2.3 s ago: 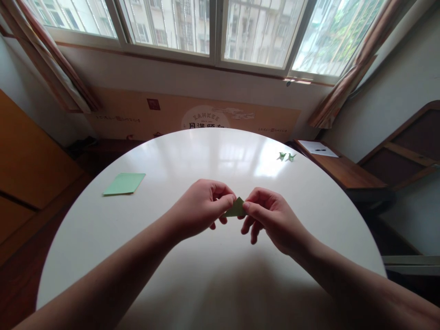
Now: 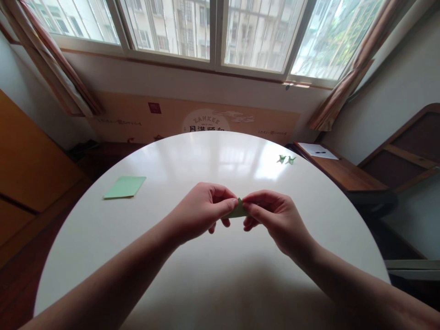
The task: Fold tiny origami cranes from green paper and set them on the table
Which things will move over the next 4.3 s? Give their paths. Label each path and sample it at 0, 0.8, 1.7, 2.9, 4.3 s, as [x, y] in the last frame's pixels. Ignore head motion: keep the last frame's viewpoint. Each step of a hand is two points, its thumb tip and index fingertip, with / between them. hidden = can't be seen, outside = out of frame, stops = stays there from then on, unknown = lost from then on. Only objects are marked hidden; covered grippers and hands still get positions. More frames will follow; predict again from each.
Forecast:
small folded green paper: [238, 209] [236, 214] [247, 223] [245, 199] [249, 193]
left hand: [240, 203]/[241, 211] [237, 204]/[239, 213] [241, 212]/[241, 223] [241, 193]/[239, 198] [251, 205]/[249, 219]
right hand: [245, 205]/[242, 204] [241, 212]/[240, 209] [242, 215]/[247, 218] [242, 207]/[242, 207] [253, 195]/[252, 204]

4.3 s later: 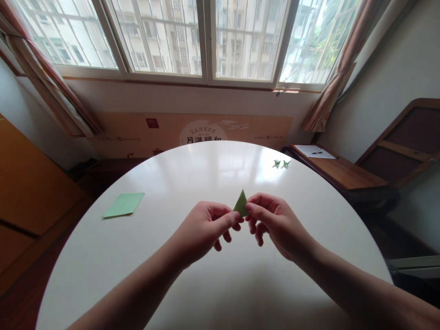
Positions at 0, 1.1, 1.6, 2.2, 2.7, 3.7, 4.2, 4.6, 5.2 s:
small folded green paper: [241, 204] [239, 246] [240, 240] [239, 240] [243, 239] [243, 237] stops
left hand: [244, 216]/[243, 230] [234, 234]/[227, 243] [230, 241]/[237, 240] [231, 243]/[238, 245] [233, 243]/[245, 249] [234, 235]/[238, 240] [231, 233]/[236, 237] [229, 232]/[235, 237] [226, 233]/[234, 244]
right hand: [245, 207]/[245, 215] [243, 244]/[244, 247] [249, 242]/[244, 238] [252, 246]/[244, 250] [253, 246]/[250, 252] [251, 240]/[243, 241] [247, 238]/[240, 242] stops

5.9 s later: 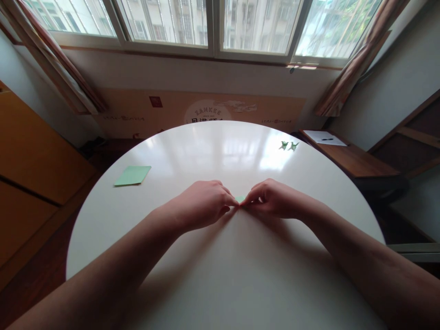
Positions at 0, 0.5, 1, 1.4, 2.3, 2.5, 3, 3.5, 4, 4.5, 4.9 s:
small folded green paper: [240, 200] [239, 201] [240, 200] [240, 201] [240, 202] [239, 201] [239, 201] [240, 203] [237, 198] [235, 184] [239, 171]
left hand: [231, 209]/[240, 214] [227, 208]/[227, 219] [231, 208]/[237, 216] [230, 210]/[233, 218] [231, 210]/[235, 216] [230, 211]/[238, 215] [230, 211]/[231, 218] [231, 202]/[241, 204] [220, 177]/[225, 176] [220, 170]/[220, 172] [233, 168]/[232, 175]
right hand: [248, 208]/[239, 211] [248, 208]/[241, 210] [248, 208]/[242, 211] [248, 206]/[243, 209] [248, 200]/[243, 207] [250, 206]/[248, 215] [259, 215]/[264, 227] [245, 200]/[242, 198] [247, 197]/[239, 196] [247, 188]/[244, 195] [247, 176]/[245, 184]

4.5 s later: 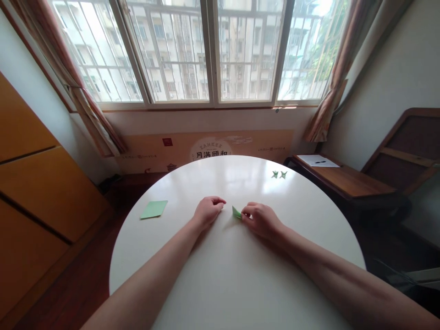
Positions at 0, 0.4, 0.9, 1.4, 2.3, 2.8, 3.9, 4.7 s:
small folded green paper: [236, 214] [239, 204] [236, 202] [241, 204] [239, 211] [240, 211] [243, 211] [236, 207]
left hand: [226, 203]/[225, 204] [234, 203]/[234, 207] [241, 205]/[235, 211] [242, 209]/[236, 213] [235, 223]/[241, 225] [233, 220]/[233, 222] [242, 218]/[238, 223] [235, 212]/[232, 216]
right hand: [246, 216]/[244, 222] [245, 207]/[244, 214] [240, 207]/[240, 210] [240, 212]/[241, 215] [241, 224]/[242, 223] [245, 223]/[244, 223] [247, 224]/[244, 224] [249, 219]/[249, 217]

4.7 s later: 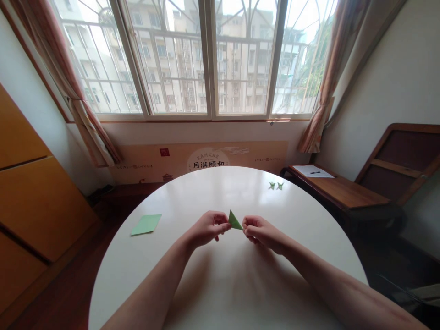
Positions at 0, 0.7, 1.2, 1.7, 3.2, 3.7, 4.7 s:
small folded green paper: [234, 222] [237, 220] [237, 222] [235, 221] [238, 219] [239, 215] [238, 208]
left hand: [233, 227]/[230, 231] [238, 224]/[231, 229] [239, 222]/[232, 223] [239, 224]/[231, 226] [232, 220]/[237, 216] [238, 214]/[235, 218] [241, 214]/[241, 215]
right hand: [247, 235]/[248, 233] [239, 225]/[232, 227] [239, 224]/[231, 221] [237, 226]/[232, 218] [241, 217]/[237, 217] [241, 217]/[238, 219] [244, 215]/[239, 214]

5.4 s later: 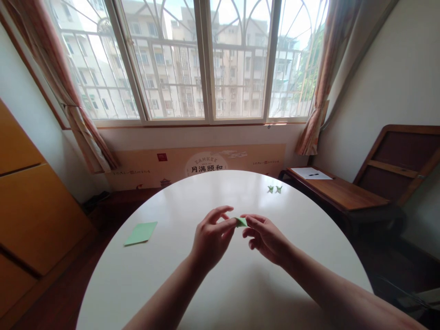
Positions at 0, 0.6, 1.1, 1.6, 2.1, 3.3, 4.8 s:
left hand: [233, 223]/[240, 225] [235, 230]/[243, 224] [239, 230]/[246, 225] [240, 229]/[241, 224] [245, 228]/[245, 223] [242, 220]/[242, 226] [241, 221]/[241, 225]

